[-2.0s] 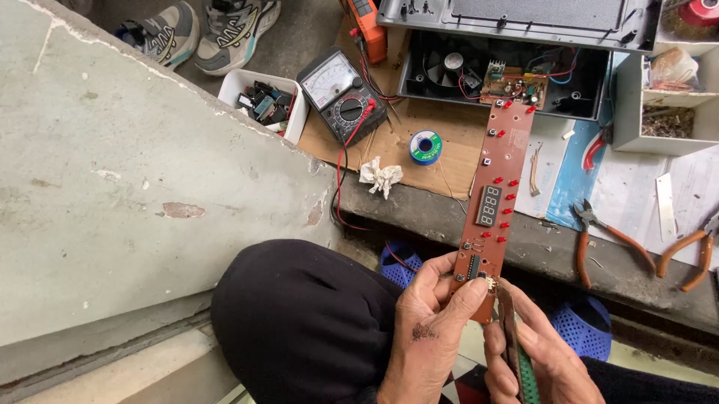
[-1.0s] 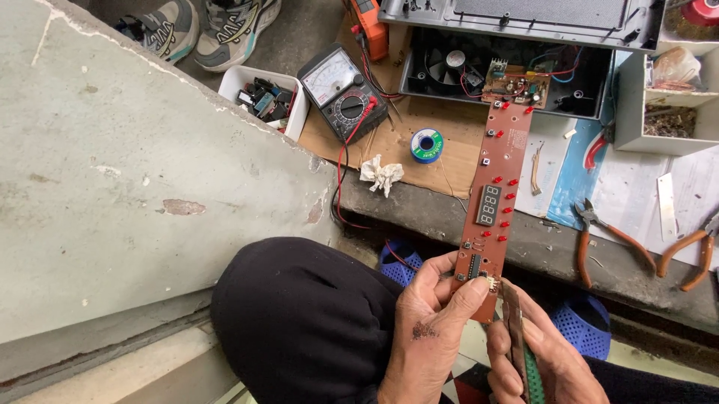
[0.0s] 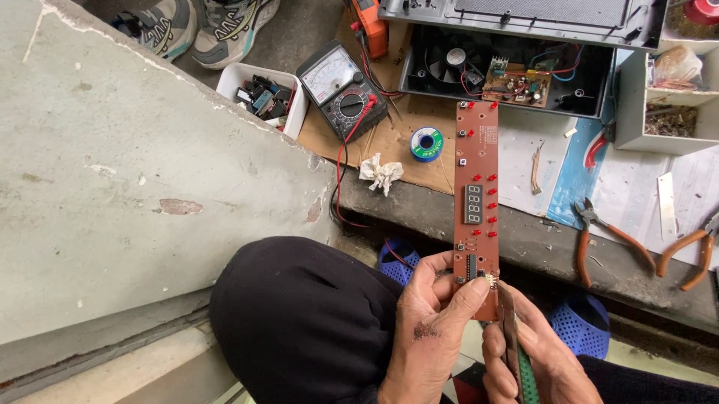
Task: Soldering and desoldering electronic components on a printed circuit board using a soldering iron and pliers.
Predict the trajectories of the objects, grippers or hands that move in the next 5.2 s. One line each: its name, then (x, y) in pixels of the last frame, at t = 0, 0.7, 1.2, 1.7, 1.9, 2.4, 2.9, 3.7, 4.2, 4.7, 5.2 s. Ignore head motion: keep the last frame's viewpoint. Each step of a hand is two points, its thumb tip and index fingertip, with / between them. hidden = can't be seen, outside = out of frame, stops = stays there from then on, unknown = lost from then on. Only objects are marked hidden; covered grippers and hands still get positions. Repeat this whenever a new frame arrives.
long red-brown circuit board with display: (476, 209) (473, 210) (473, 210) (526, 227) (528, 230) (533, 230) (535, 230) (527, 232) stops
left hand: (483, 280)/(469, 257) (483, 280)/(469, 256) (483, 281)/(469, 258) (479, 281)/(479, 256) (478, 282)/(483, 258) stops
right hand: (516, 325)/(486, 276) (520, 323)/(489, 277) (518, 320)/(487, 277) (519, 318)/(486, 284) (513, 327)/(486, 294) (515, 330)/(476, 289) (514, 331)/(479, 290) stops

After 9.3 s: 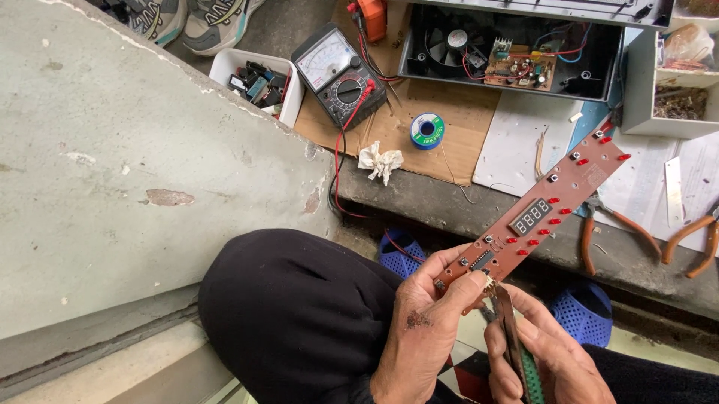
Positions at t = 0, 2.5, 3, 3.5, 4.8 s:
long red-brown circuit board with display: (532, 215) (503, 205) (520, 167) stops
left hand: (481, 274)/(487, 249) (519, 258)/(507, 245) (523, 215)/(515, 201) (499, 200)/(495, 183) (541, 207)/(539, 208)

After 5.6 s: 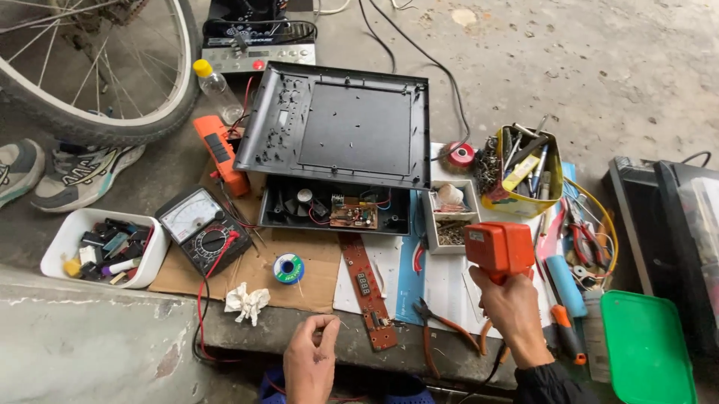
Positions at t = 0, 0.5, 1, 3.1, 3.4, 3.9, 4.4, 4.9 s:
orange soldering gun: (499, 250) (506, 270) (464, 329) (466, 365) (464, 362) (460, 356) (465, 363) (465, 361)
left hand: (334, 322)/(337, 325) (345, 314)/(348, 318) (363, 306)/(364, 305) (375, 312)/(378, 309) stops
right hand: (476, 273)/(479, 282) (471, 287)/(476, 289) (434, 352)/(463, 313) (432, 383)/(438, 397) (432, 382)/(437, 388) (426, 377)/(432, 368) (432, 381)/(436, 391) (431, 381)/(436, 392)

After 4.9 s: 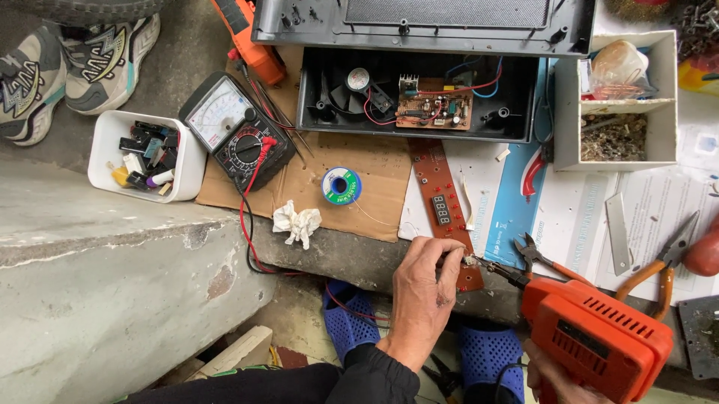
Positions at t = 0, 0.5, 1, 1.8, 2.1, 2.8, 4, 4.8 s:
long red-brown circuit board with display: (444, 213) (444, 213) (444, 213) (444, 213) (444, 213) (444, 213) (444, 213) (429, 219)
orange soldering gun: (595, 339) (595, 337) (621, 340) (615, 344) (613, 342) (608, 344) hidden outside
left hand: (458, 257)/(462, 248) (457, 257)/(461, 250) (457, 255)/(460, 250) (460, 255)/(463, 249) (463, 260)/(467, 248) (463, 261)/(467, 253) (460, 300)/(446, 281) (485, 300)/(451, 277)
right hand: (529, 336)/(534, 351) (529, 337)/(535, 350) (546, 332)/(549, 332) (546, 335)/(541, 351) (540, 336)/(538, 364) (540, 338)/(542, 344) unknown

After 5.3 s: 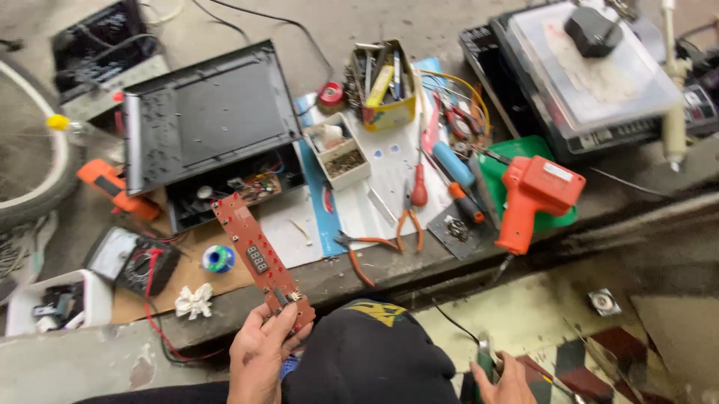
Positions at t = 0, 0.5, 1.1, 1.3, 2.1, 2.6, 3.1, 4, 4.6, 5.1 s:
long red-brown circuit board with display: (262, 264) (151, 324) (151, 329) (161, 326) stops
green-handled utility knife: (485, 361) (405, 365) (230, 373) (235, 367) (242, 379) (225, 379) (231, 378) (231, 378) (231, 378) (239, 376)
left hand: (288, 301)/(278, 297) (138, 390)/(151, 352) (134, 387)/(148, 354) (154, 377)/(158, 348) (158, 378)/(163, 348) (166, 370)/(169, 350) (168, 374)/(167, 353) (167, 376)/(168, 353) (165, 377)/(166, 352) (145, 383)/(161, 351)

